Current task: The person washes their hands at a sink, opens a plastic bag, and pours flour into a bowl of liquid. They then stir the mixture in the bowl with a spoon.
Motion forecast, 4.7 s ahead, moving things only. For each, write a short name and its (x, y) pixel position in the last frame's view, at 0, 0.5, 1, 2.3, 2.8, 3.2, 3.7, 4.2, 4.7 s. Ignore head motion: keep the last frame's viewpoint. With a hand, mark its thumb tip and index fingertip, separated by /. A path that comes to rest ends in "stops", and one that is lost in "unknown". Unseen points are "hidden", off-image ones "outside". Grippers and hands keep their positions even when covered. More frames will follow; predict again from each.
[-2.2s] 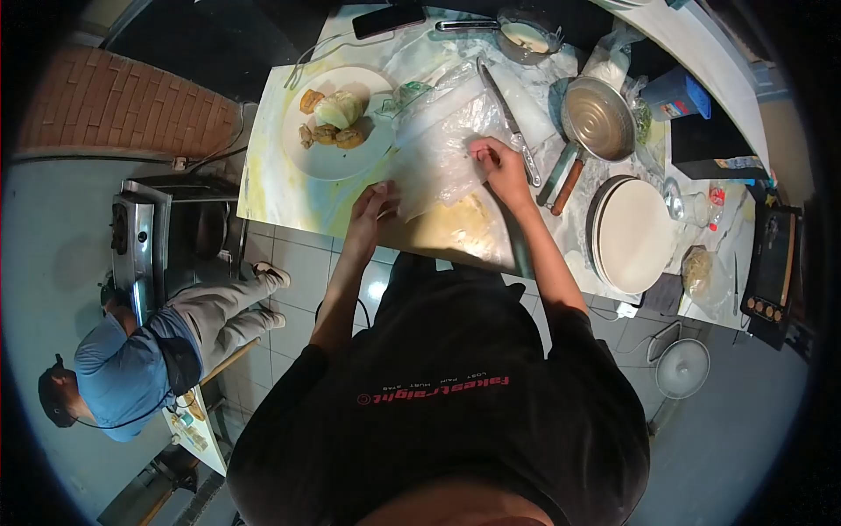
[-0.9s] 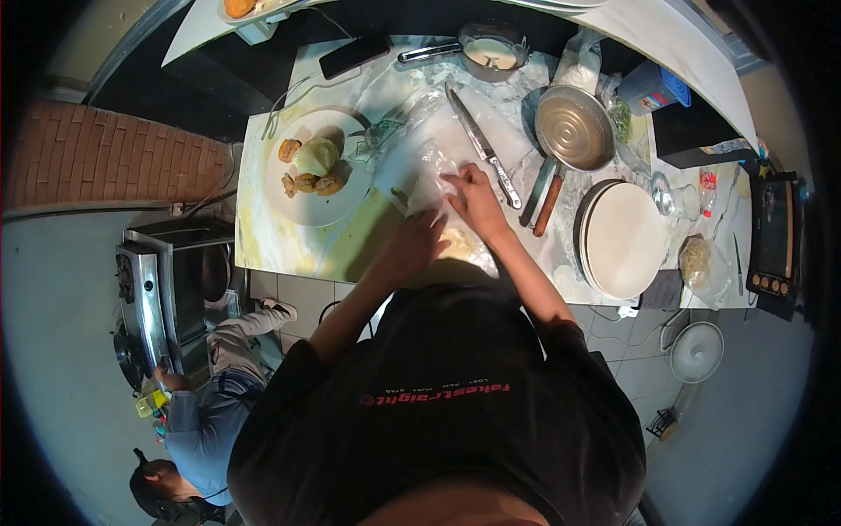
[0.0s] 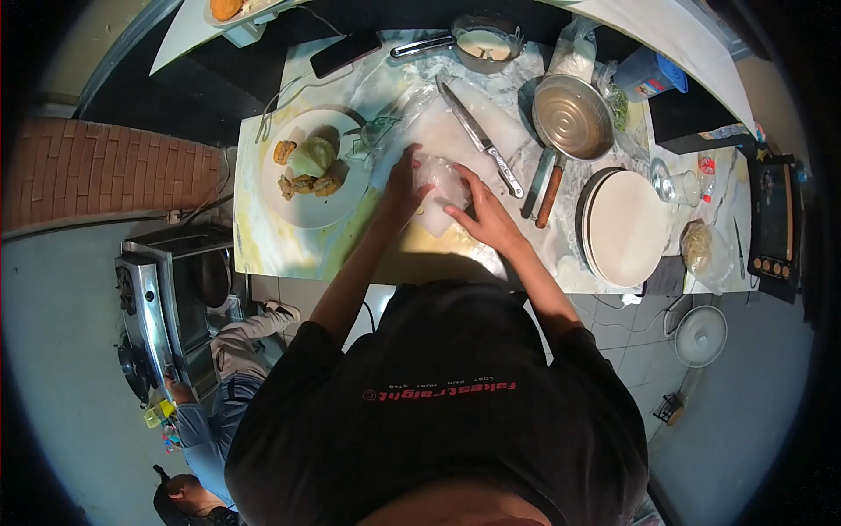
empty clear plastic bag: (438, 191) (443, 200) (446, 203) (489, 233) (639, 189) (655, 141) (641, 123) (636, 108) (636, 108)
left hand: (432, 185)/(423, 161) (431, 204)/(436, 184) (442, 207)/(440, 188) (474, 240)/(473, 223) (538, 242)/(536, 213) (530, 243)/(529, 231) (482, 241)/(482, 232) (328, 227)/(323, 222) (294, 223)/(296, 218)
right hand: (455, 205)/(456, 172) (457, 193)/(446, 177) (453, 191)/(449, 180) (486, 251)/(488, 230) (647, 201)/(651, 197) (662, 147)/(665, 136) (642, 136)/(642, 131) (607, 145)/(601, 141) (431, 53)/(429, 55)

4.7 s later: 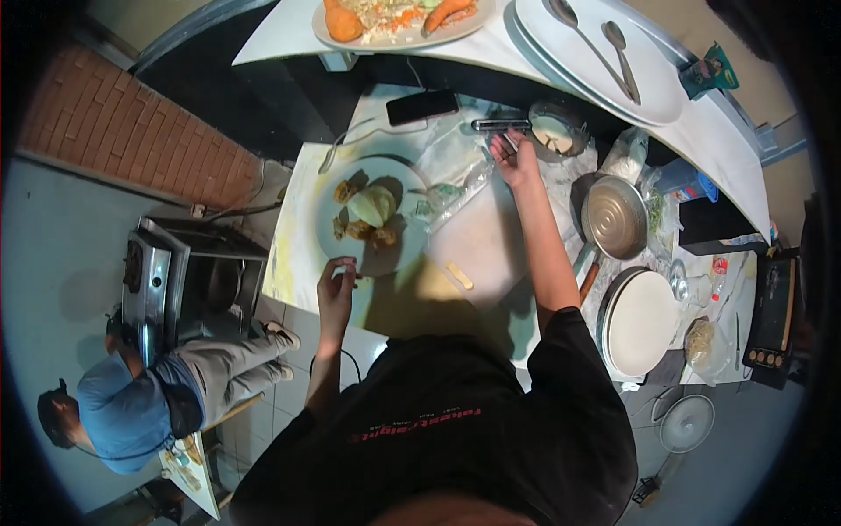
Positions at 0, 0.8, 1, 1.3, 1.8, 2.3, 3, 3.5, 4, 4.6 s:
small steel saucepan of batter: (557, 131) (560, 146) (549, 170) (498, 218) (481, 224) (480, 236) (478, 236) (484, 243) stops
metal stirring spoon: (552, 145) (574, 161) (567, 186) (513, 233) (488, 248) (486, 246) (483, 252) (493, 253) (503, 251) (487, 274)
left hand: (353, 266)/(354, 261) (383, 250)/(386, 244) (420, 257)/(423, 250) (470, 266)/(479, 275) (467, 272)/(463, 278) (465, 289)/(456, 290) (456, 292)/(448, 289) stops
right hand: (508, 132)/(505, 132) (555, 183)/(551, 194) (548, 216)/(542, 227) (495, 269)/(490, 276) (516, 269)/(513, 287) (502, 263)/(509, 272) (509, 276)/(509, 276) (516, 277)/(516, 279) (518, 270)/(517, 278) (486, 280)/(484, 259)

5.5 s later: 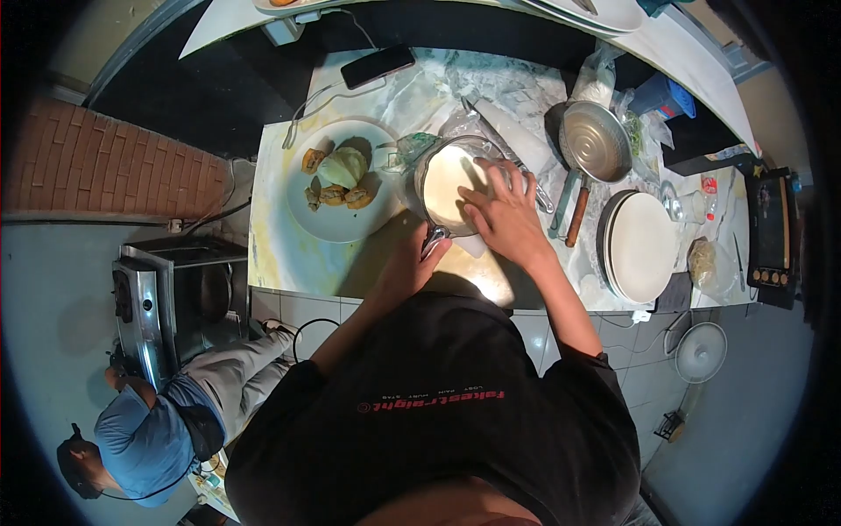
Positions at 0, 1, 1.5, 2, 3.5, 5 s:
right hand: (475, 208)/(467, 192) (526, 189)/(504, 178) (669, 509)/(707, 504) (689, 450)/(655, 443) (467, 209)/(474, 193) outside

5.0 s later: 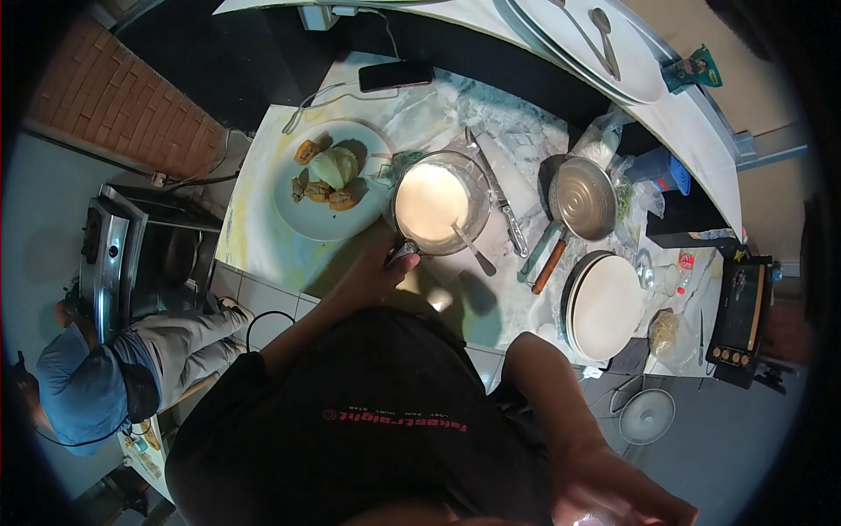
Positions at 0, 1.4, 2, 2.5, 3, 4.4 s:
metal stirring spoon: (472, 247) (470, 243) (474, 232) (474, 201) (460, 177) (449, 220)
right hand: outside (563, 286)/(574, 263) (490, 243)/(501, 221) (511, 243)/(509, 226) (514, 234)/(507, 214) (471, 234)/(474, 231)

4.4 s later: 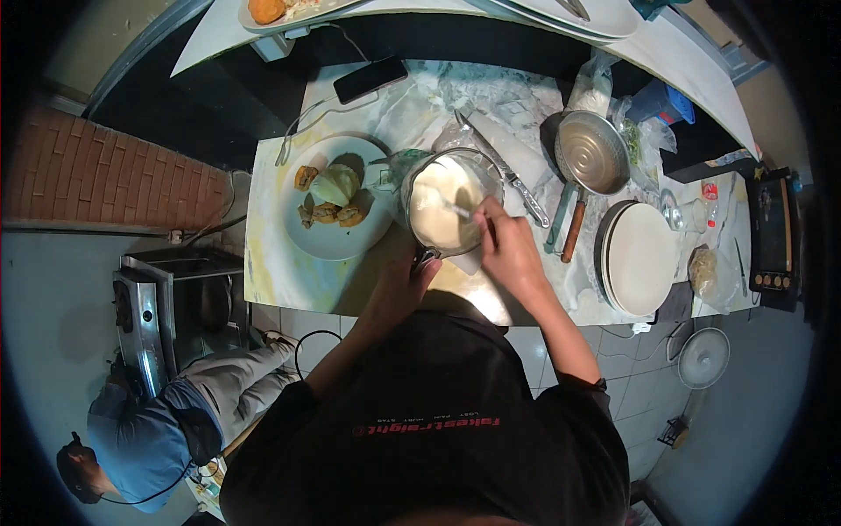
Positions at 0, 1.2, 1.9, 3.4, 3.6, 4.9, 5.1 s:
small steel saucepan of batter: (453, 201) (447, 195) (455, 202) (448, 182) stops
metal stirring spoon: (457, 210) (485, 218) (469, 209) (476, 155) stops
clear plastic bag of flour: (591, 88) (591, 88) (591, 88) (591, 88) (591, 89) (592, 142) (571, 185)
left hand: (436, 262)/(430, 248) (433, 261)/(427, 245) (437, 264)/(430, 260) (409, 234)/(405, 225) (418, 227)/(415, 217) (495, 210)/(482, 179) (544, 188)/(524, 158)
right hand: (481, 221)/(484, 217) (504, 227)/(509, 224) (493, 223)/(496, 218) (616, 68)/(617, 65) (608, 62)/(609, 59) (626, 131)/(611, 123) (605, 167)/(588, 163)

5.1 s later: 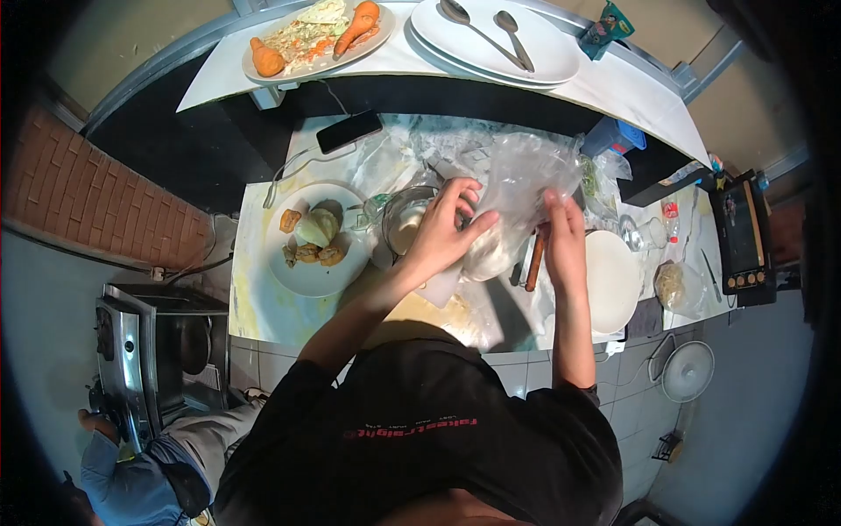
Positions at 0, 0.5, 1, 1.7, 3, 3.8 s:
clear plastic bag of flour: (513, 210) (512, 251) (513, 286) (494, 283) (473, 300) (471, 297)
left hand: (494, 218)/(478, 195) (490, 228)/(481, 226) (486, 248)/(478, 249) (479, 308)/(478, 249) (469, 281)/(501, 295) (471, 283)/(504, 297)
right hand: (547, 195)/(533, 194) (541, 246)/(530, 261) (523, 278)/(526, 248) (509, 247)/(509, 255) (447, 229)/(460, 227) (437, 217)/(446, 223)

